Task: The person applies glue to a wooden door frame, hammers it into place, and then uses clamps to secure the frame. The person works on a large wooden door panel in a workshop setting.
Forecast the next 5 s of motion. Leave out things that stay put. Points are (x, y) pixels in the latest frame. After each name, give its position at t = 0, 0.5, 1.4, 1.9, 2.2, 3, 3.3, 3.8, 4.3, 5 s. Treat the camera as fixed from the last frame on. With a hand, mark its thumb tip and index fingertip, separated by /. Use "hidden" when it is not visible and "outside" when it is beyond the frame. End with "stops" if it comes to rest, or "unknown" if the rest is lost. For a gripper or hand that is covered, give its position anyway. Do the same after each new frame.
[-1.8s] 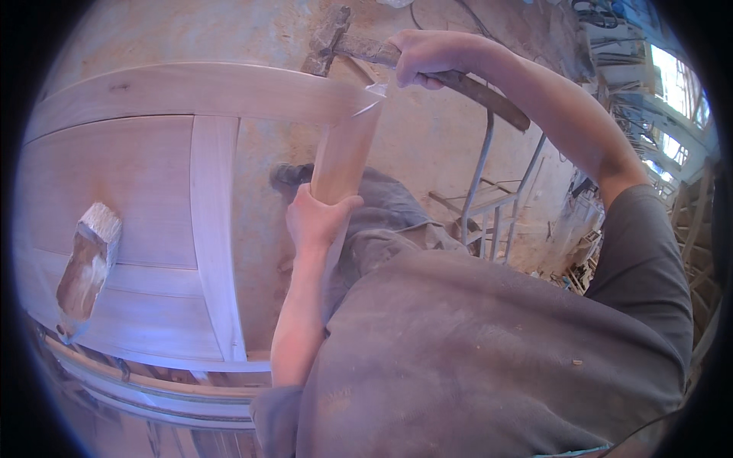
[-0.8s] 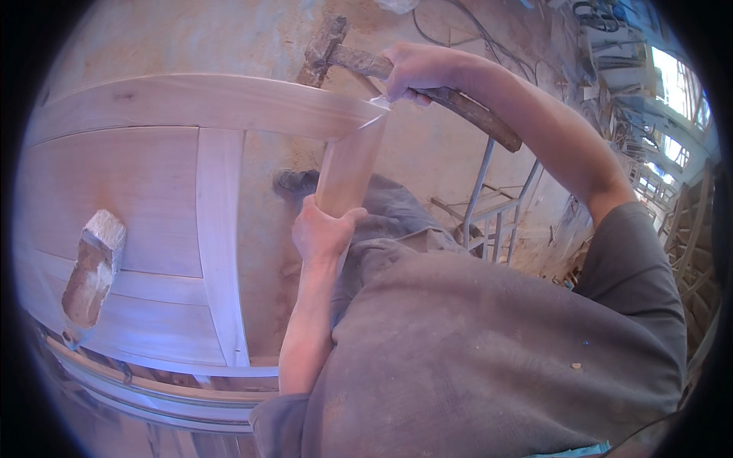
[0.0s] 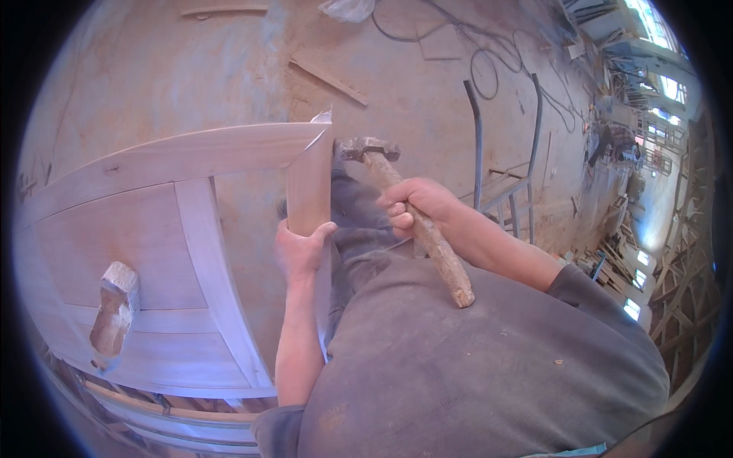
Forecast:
wooden-handled hammer: (401, 197) (433, 158) (450, 151) (406, 235) (397, 273) (384, 343) (384, 347) (389, 347) (391, 330) (458, 228)
left hand: (331, 225)/(301, 221) (332, 224)/(293, 219) (331, 206)/(300, 201) (347, 330)/(328, 360) (346, 366)/(329, 394) (274, 378)/(279, 368) (271, 373)/(277, 364) (273, 371)/(277, 364) (274, 373)/(275, 369) (334, 323)/(310, 343)
right hand: (380, 198)/(392, 196) (429, 169)/(435, 165) (456, 160)/(470, 160) (425, 237)/(438, 232) (429, 280)/(423, 272) (399, 339)/(395, 331) (401, 344)/(394, 339) (399, 341)/(391, 337) (410, 335)/(403, 330) (445, 227)/(453, 227)

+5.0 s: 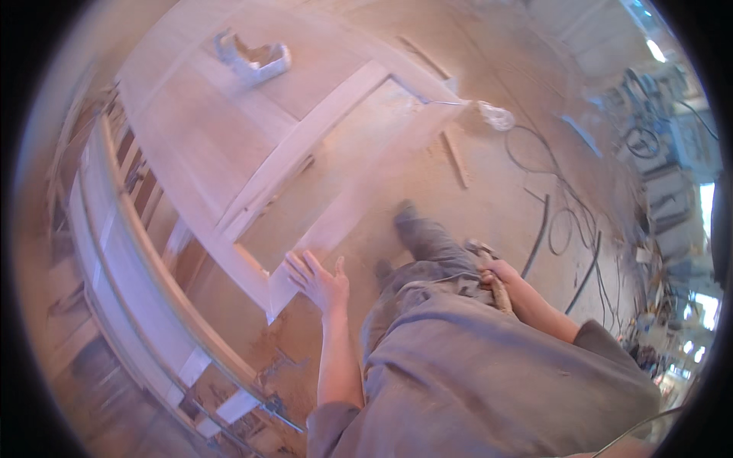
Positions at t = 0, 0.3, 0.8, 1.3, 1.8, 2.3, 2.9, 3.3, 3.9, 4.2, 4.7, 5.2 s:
wooden-handled hammer: (490, 273) (510, 265) (519, 209) (506, 186) (543, 161) (529, 137) (487, 54) (440, 20) outside outside (368, 10) (342, 32)
cut plastic glue jug with brush: (254, 57) (254, 57) (254, 57) (254, 57) (254, 57) (254, 57) (254, 57) (254, 57) (252, 85) (229, 78) (201, 50) (201, 50)
left hand: (337, 263)/(303, 255) (325, 269)/(292, 264) (372, 245)/(337, 239) (376, 241)/(341, 238) (387, 196)/(362, 205) (393, 187)/(366, 205) (362, 166)/(347, 195) (229, 78)/(193, 97) (221, 99)/(210, 116) (194, 92)/(186, 102) (248, 10)/(226, 28) (277, 8)/(247, 19)
right hand: (480, 266)/(486, 268) (509, 250)/(511, 251) (520, 186)/(526, 186) (513, 167)/(515, 168) (552, 136)/(558, 135) (543, 113)/(548, 112) (471, 15)/(475, 13) outside outside outside outside outside

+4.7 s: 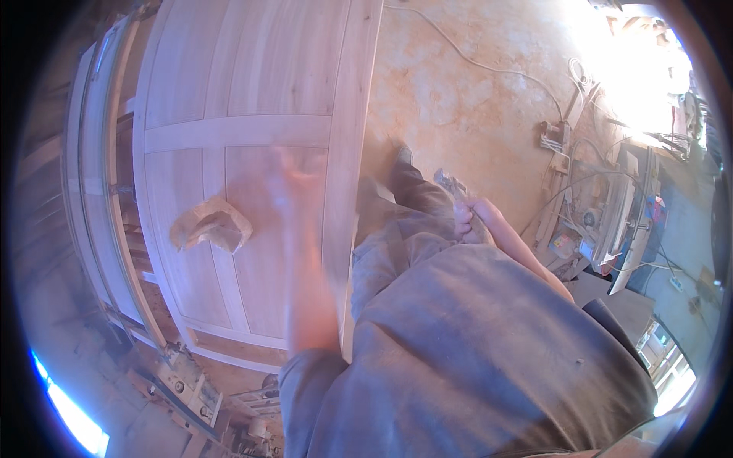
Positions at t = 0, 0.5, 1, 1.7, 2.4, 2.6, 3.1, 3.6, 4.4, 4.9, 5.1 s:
wooden-handled hammer: (462, 204) (417, 193) (421, 194) (468, 135) (436, 91) stops
cut plastic glue jug with brush: (212, 227) (212, 227) (212, 227) (216, 228) (241, 213) (295, 191) (310, 187) (349, 177) (582, 240) (620, 258) (639, 238)
left hand: (321, 163)/(280, 154) (363, 175)/(320, 149) (353, 180)/(320, 155) (193, 233)/(178, 228) (220, 203)/(204, 191) (281, 170)/(265, 147) (338, 167)/(328, 126) (389, 198)/(389, 138) (411, 198)/(405, 178) (483, 106)/(473, 88) (538, 84)/(531, 65)
right hand: (456, 203)/(464, 207) (386, 171)/(394, 173) (384, 171)/(391, 173) (458, 157)/(462, 166) (408, 166)/(407, 161) (333, 182)/(332, 159) (356, 181)/(355, 148) (392, 198)/(394, 162) (598, 264)/(593, 268) (627, 287)/(621, 288) (646, 262)/(641, 263)

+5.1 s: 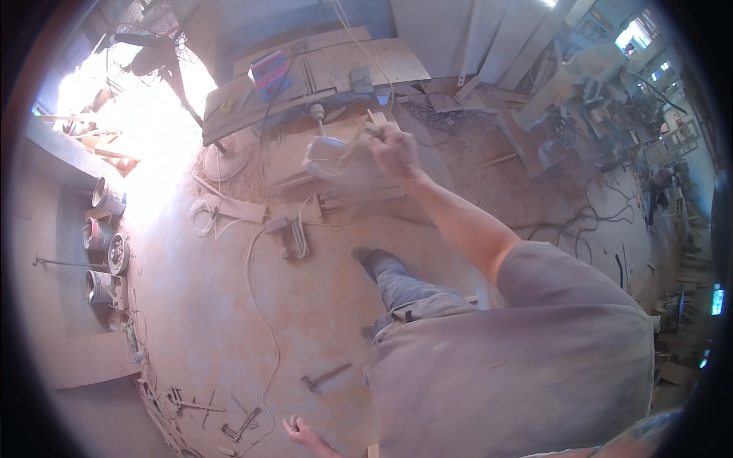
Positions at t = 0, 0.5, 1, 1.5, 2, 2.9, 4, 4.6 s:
cut plastic glue jug with brush: (338, 156) (299, 146) (307, 130) (307, 130) (307, 130) (307, 130) (307, 130) hidden
left hand: (300, 422)/(284, 418) (365, 398)/(349, 397) (338, 384)/(323, 383) (334, 381)/(326, 379) (326, 367)/(320, 367) (322, 362)/(311, 360) (413, 355)/(407, 362) (463, 358)/(462, 359)
right hand: (369, 135)/(375, 135) (304, 124)/(306, 115) (359, 92)/(377, 80) (357, 93)/(376, 75) (360, 92)/(373, 71) (312, 91)/(311, 88) (295, 103)/(292, 96) (275, 310)/(273, 314)

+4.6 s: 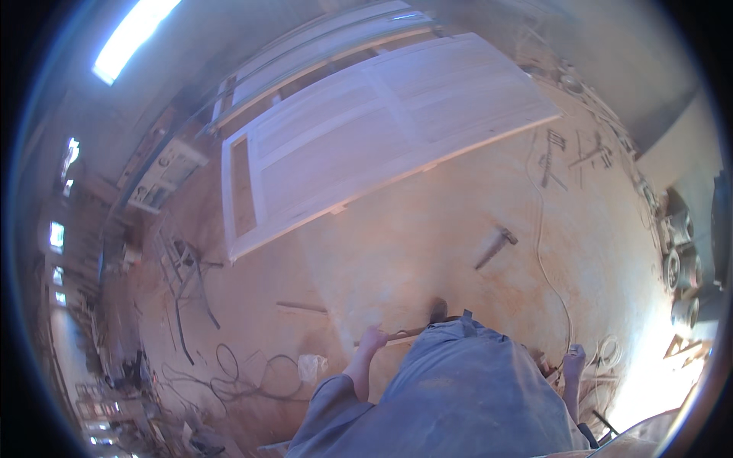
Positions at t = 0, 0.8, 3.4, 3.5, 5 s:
left hand: (385, 333)/(382, 325) (388, 291)/(379, 288) unknown
right hand: (569, 355)/(569, 349) (539, 298)/(540, 298) (464, 268)/(464, 264) (465, 269)/(465, 265) (598, 265)/(597, 267)

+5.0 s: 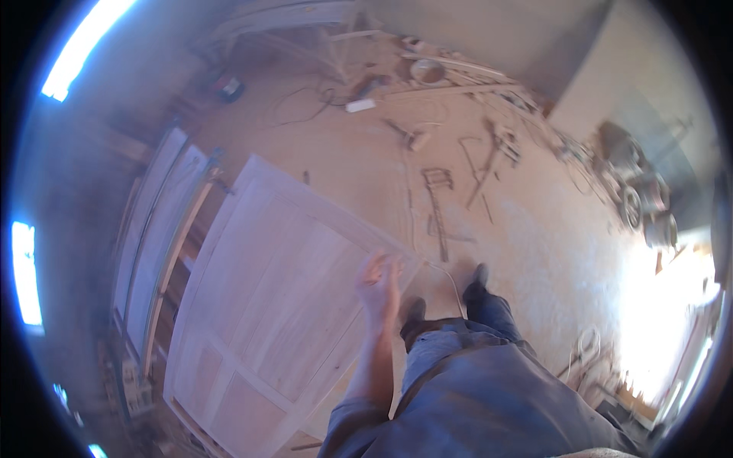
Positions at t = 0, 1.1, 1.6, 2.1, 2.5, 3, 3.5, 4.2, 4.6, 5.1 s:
left hand: (389, 259)/(384, 251) (277, 128)/(275, 140) (237, 112)/(239, 113) (213, 118)/(217, 116) (197, 130)/(197, 131) (190, 134)/(196, 134) (182, 148)/(188, 149) (164, 168)/(171, 173) (164, 174)/(170, 177) (161, 175)/(166, 179)
right hand: (534, 372)/(534, 372) (455, 87)/(455, 87) (318, 34)/(317, 33) (227, 62)/(227, 62) (229, 66)/(230, 66) (144, 127)/(145, 129) (131, 192)/(132, 194) (135, 246)/(138, 247) stops

